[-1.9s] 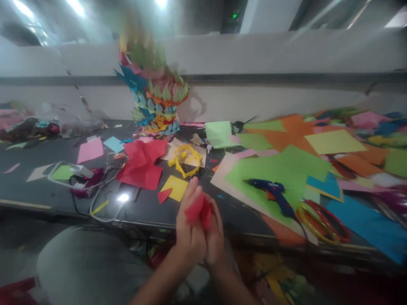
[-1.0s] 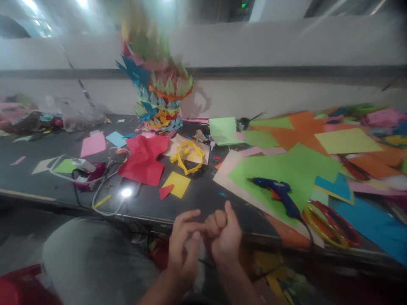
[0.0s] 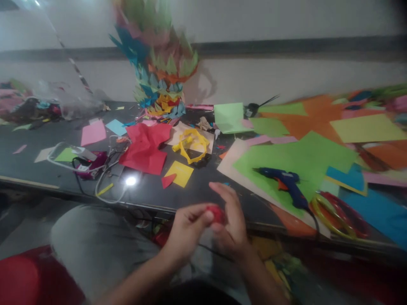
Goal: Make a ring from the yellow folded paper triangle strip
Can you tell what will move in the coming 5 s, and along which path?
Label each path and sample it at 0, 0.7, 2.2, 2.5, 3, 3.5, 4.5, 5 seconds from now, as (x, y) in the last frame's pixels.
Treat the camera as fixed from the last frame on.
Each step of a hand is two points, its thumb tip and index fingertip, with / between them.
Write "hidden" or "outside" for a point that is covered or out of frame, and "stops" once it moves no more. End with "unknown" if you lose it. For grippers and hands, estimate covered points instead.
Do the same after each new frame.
crumpled red paper: (215, 213) (212, 215) (205, 213) (218, 194) (231, 191) (229, 189) (210, 240) (213, 230)
yellow paper triangle ring: (192, 146) (192, 146) (192, 146) (192, 146) (197, 145) (193, 161) (199, 173) (199, 173)
left hand: (217, 214)/(222, 212) (212, 208)/(217, 217) (208, 204)/(215, 215) (221, 187)/(225, 202) (205, 154)/(206, 154) (189, 172)/(183, 172) (218, 243)/(220, 249) (216, 224)/(214, 238)
right hand: (213, 225)/(211, 187) (217, 212)/(202, 205) (208, 211)/(200, 193) (223, 194)/(209, 185) (229, 190)/(226, 185) (226, 189)/(228, 179) (218, 241)/(207, 236) (219, 227)/(200, 213)

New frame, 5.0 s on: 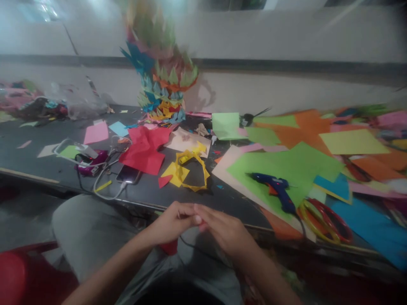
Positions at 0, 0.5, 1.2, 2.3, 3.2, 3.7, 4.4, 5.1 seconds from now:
crumpled red paper: (202, 224) (232, 186) (202, 156) (193, 187) (196, 186) (210, 161) stops
yellow paper triangle ring: (192, 171) (191, 170) (196, 161) (185, 169) (186, 170) (186, 171) (203, 182) (283, 182)
left hand: (205, 217)/(202, 232) (200, 192)/(200, 186) (195, 171)/(189, 164) (192, 191)/(188, 190) unknown
right hand: (208, 221)/(191, 207) (230, 188)/(219, 183) (203, 155)/(196, 152) (195, 188)/(191, 186) (194, 187)/(190, 186) (211, 169)/(211, 164) (219, 183)/(218, 177) (305, 191)/(298, 190)

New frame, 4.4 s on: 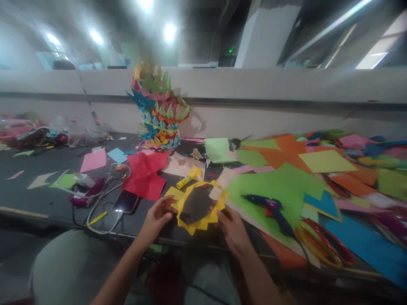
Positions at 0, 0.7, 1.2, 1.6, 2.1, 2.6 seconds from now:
yellow paper triangle ring: (200, 207) (273, 203) (300, 185) (316, 174) (309, 171) (309, 171)
left hand: (172, 210)/(173, 198) (169, 206)/(169, 202) (167, 207)/(168, 204) (169, 207)/(169, 204) (167, 207)/(169, 204) (171, 209)/(173, 207)
right hand: (216, 208)/(214, 201) (291, 212)/(287, 211) unknown

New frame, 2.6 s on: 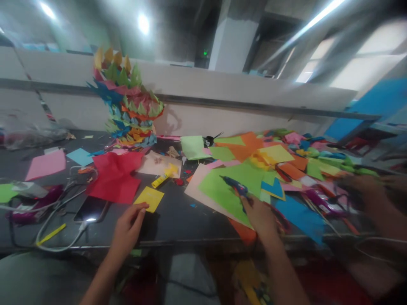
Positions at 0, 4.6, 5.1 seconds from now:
blue hot glue gun: (239, 188) (218, 187) (218, 186)
right hand: (241, 196)/(243, 201) (212, 198)/(221, 193) (214, 198)/(222, 194)

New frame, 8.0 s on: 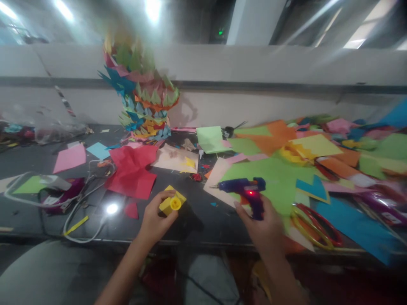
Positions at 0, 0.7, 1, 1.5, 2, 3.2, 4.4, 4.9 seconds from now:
yellow paper triangle ring: (296, 154) (296, 154) (296, 154) (296, 154) (296, 154) (296, 154) (296, 154) (294, 146)
blue hot glue gun: (247, 187) (215, 195) (209, 195) (211, 196) (215, 192) (226, 188) (246, 189) (240, 187)
yellow glue stick: (174, 204) (178, 201) (177, 201) (178, 200) (178, 200) (176, 200) (173, 166) (174, 166)
left hand: (172, 207)/(172, 197) (176, 206)/(174, 197) (176, 206)/(174, 197) (175, 206)/(174, 196) (175, 206)/(173, 197) (174, 205)/(171, 196) (175, 168)/(171, 166) (175, 169)/(168, 162)
right hand: (237, 201)/(250, 194) (222, 204)/(223, 194) (221, 205)/(219, 192) (223, 206)/(221, 192) (224, 204)/(223, 191) (223, 201)/(229, 192) (257, 199)/(255, 193) unknown

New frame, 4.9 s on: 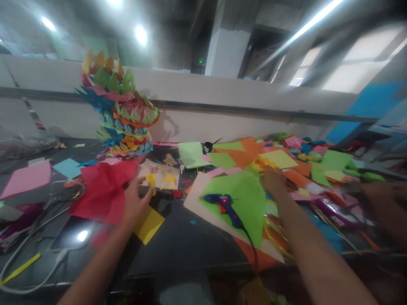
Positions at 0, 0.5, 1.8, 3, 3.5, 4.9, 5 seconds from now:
yellow paper triangle ring: (258, 161) (255, 153) (159, 217) (157, 216) (160, 214) (157, 209) (157, 210)
yellow glue stick: (151, 183) (152, 182) (142, 170) (138, 172) stops
small white piece: hidden hidden hidden (183, 216) (182, 218) (173, 215) (171, 217)
left hand: (153, 186)/(146, 179) (152, 186)/(145, 177) (135, 176)/(127, 166) (168, 233)/(170, 231) (172, 230)/(177, 229) (165, 229)/(170, 216) (165, 230)/(170, 216)

